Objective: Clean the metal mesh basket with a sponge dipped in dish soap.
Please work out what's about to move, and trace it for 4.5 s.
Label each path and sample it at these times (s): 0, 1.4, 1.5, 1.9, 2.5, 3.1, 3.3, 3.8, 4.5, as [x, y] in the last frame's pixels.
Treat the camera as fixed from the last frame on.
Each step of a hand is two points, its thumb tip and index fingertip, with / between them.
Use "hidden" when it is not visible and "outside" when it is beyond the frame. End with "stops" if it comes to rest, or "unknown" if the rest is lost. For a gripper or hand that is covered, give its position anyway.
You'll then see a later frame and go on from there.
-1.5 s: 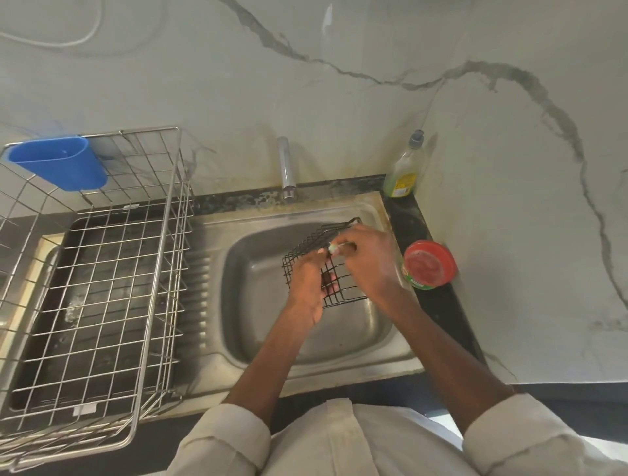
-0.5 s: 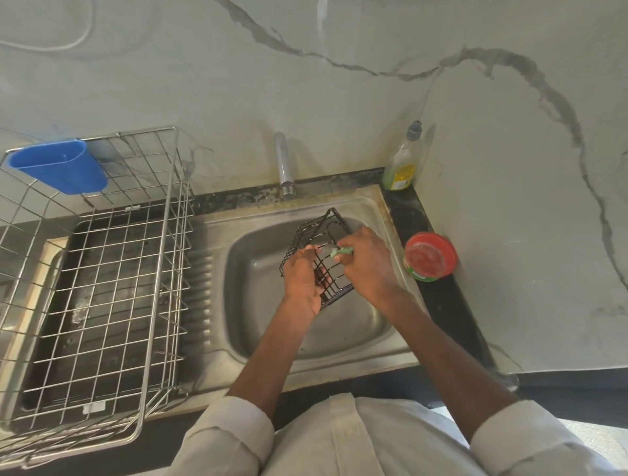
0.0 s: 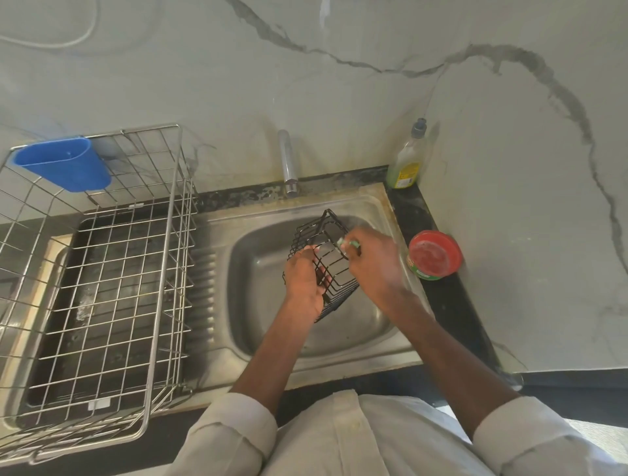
small black wire mesh basket: [325, 262] [316, 262] [323, 266] [318, 256] [321, 262] [325, 258] [338, 263] stops
small green soapy sponge: [347, 244] [316, 258] [318, 235] [352, 252] [350, 254] [338, 255] [345, 220] [334, 216] [360, 216]
left hand: [315, 252]/[320, 248] [309, 251]/[315, 251] [315, 251]/[320, 250] [309, 253]/[310, 250] [313, 247]/[310, 251] [305, 233]/[328, 246] [321, 241]/[331, 248] [327, 248]/[328, 252] [326, 250]/[328, 253]
right hand: [349, 243]/[348, 241] [327, 261]/[318, 256] [329, 238]/[320, 232] [365, 259]/[355, 250] [355, 256]/[349, 255] [345, 259]/[334, 256] [355, 226]/[346, 216] [343, 226]/[328, 215] [356, 221]/[357, 209]

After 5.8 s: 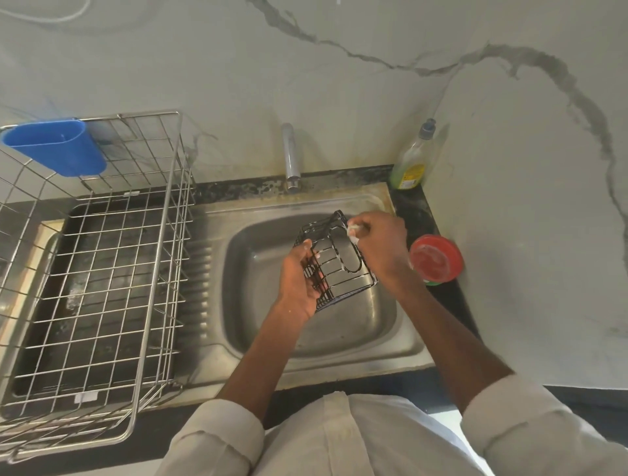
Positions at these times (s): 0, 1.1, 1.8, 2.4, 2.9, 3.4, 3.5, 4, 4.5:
small black wire mesh basket: [334, 261] [326, 259] [324, 247] [318, 258] [321, 265] [331, 268] [341, 269] [330, 268] [331, 267]
small green soapy sponge: [354, 232] [323, 235] [328, 259] [353, 253] [342, 263] [362, 246] [354, 236] [342, 258] [367, 252]
left hand: [313, 245]/[317, 253] [301, 234]/[325, 254] [304, 232]/[321, 253] [306, 245]/[308, 247] [310, 249]/[312, 252] [325, 251]/[318, 253] [334, 254]/[327, 256] [326, 255]/[319, 258] [320, 254]/[311, 259]
right hand: [354, 234]/[348, 222] [334, 235]/[327, 233] [347, 267]/[343, 262] [349, 260]/[347, 264] [350, 264]/[346, 266] [360, 246]/[364, 246] [357, 242]/[358, 242] [343, 250]/[343, 252] [374, 259]/[367, 259]

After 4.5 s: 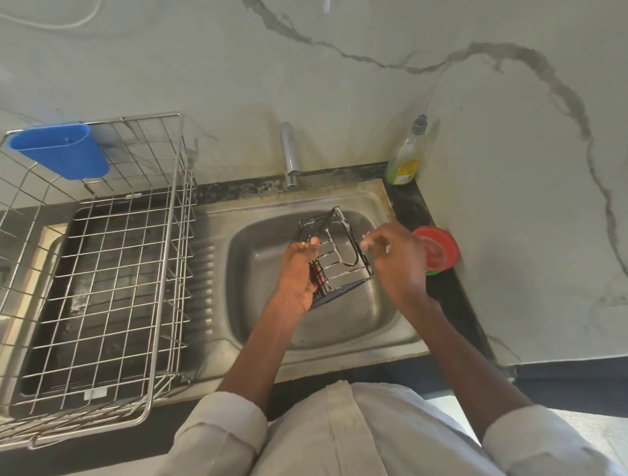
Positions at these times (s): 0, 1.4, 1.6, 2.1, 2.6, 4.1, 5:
small black wire mesh basket: [333, 258] [332, 249] [327, 255] [310, 254] [306, 259] [338, 293] [332, 286]
small green soapy sponge: [367, 241] [363, 238] [363, 247] [335, 257] [323, 271] [329, 257] [357, 244]
left hand: [322, 246]/[314, 251] [315, 243]/[309, 244] [312, 245]/[307, 251] [298, 242]/[297, 247] [290, 240]/[297, 248] [306, 248]/[315, 265] [292, 250]/[291, 264]
right hand: [374, 248]/[367, 248] [366, 244]/[363, 243] [365, 254]/[356, 245] [348, 256]/[342, 252] [335, 267]/[329, 266] [335, 261]/[328, 258] [366, 250]/[353, 242]

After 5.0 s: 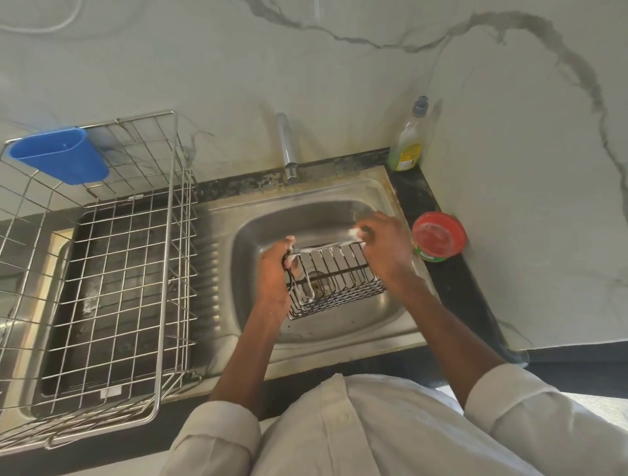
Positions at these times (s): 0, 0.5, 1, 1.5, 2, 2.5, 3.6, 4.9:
small black wire mesh basket: [336, 278] [337, 274] [330, 266] [334, 274] [328, 272] [314, 270] [329, 269] [324, 268]
small green soapy sponge: [360, 234] [378, 226] [325, 250] [316, 250] [321, 275] [327, 256] [321, 250] [349, 241]
left hand: [293, 243]/[293, 257] [293, 242]/[291, 245] [300, 234]/[298, 253] [291, 233]/[294, 248] [283, 237]/[290, 251] [282, 246]/[288, 255] [300, 237]/[306, 247] [283, 247]/[272, 255]
right hand: [369, 240]/[356, 232] [380, 235]/[372, 229] [332, 260]/[321, 251] [323, 255]/[315, 256] [325, 273]/[317, 275] [341, 259]/[328, 248] [316, 248]/[309, 240] [359, 245]/[356, 242]

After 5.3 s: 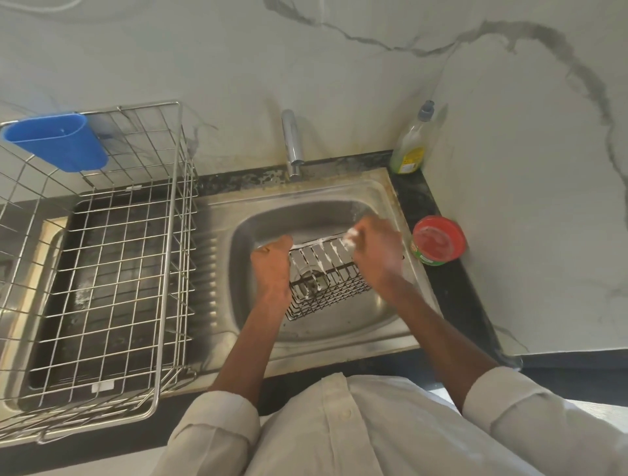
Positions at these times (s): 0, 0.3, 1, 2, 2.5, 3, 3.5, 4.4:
small black wire mesh basket: [329, 275] [352, 271] [338, 278] [330, 272] [339, 276] [329, 275] [323, 267] [330, 273]
small green soapy sponge: [352, 237] [315, 250] [385, 226] [381, 222] [386, 220] [366, 237] [381, 231] [318, 243]
left hand: [293, 245]/[279, 255] [303, 243]/[298, 250] [296, 242]/[290, 246] [281, 246]/[280, 249] [288, 247]/[288, 248] [289, 243]/[282, 248] [276, 246]/[270, 247] [291, 231]/[297, 237]
right hand: [361, 243]/[360, 234] [321, 252]/[318, 250] [382, 232]/[381, 226] [381, 225]/[380, 220] [388, 225]/[387, 217] [364, 244]/[362, 235] [384, 235]/[384, 229] [317, 249]/[314, 244]

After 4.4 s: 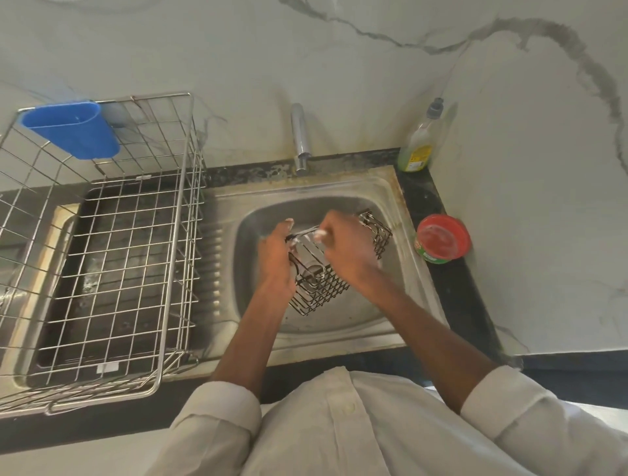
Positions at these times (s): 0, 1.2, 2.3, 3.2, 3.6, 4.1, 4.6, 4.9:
small black wire mesh basket: [332, 265] [332, 263] [318, 265] [337, 237] [340, 238] [340, 244] [334, 245] [334, 246]
small green soapy sponge: [321, 235] [343, 228] [343, 242] [385, 231] [316, 220] [323, 218] [359, 221] [349, 222]
left hand: [294, 222]/[300, 228] [282, 247]/[283, 255] [276, 257]/[273, 264] [289, 224]/[306, 223] [294, 238]/[303, 231] [296, 243]/[303, 238] [304, 236]/[306, 236] [301, 237]/[306, 236]
right hand: [319, 241]/[317, 236] [341, 242]/[338, 233] [347, 242]/[347, 240] [392, 233]/[391, 232] [336, 229]/[331, 216] [326, 220]/[324, 219] [358, 221]/[357, 215] [348, 223]/[349, 218]

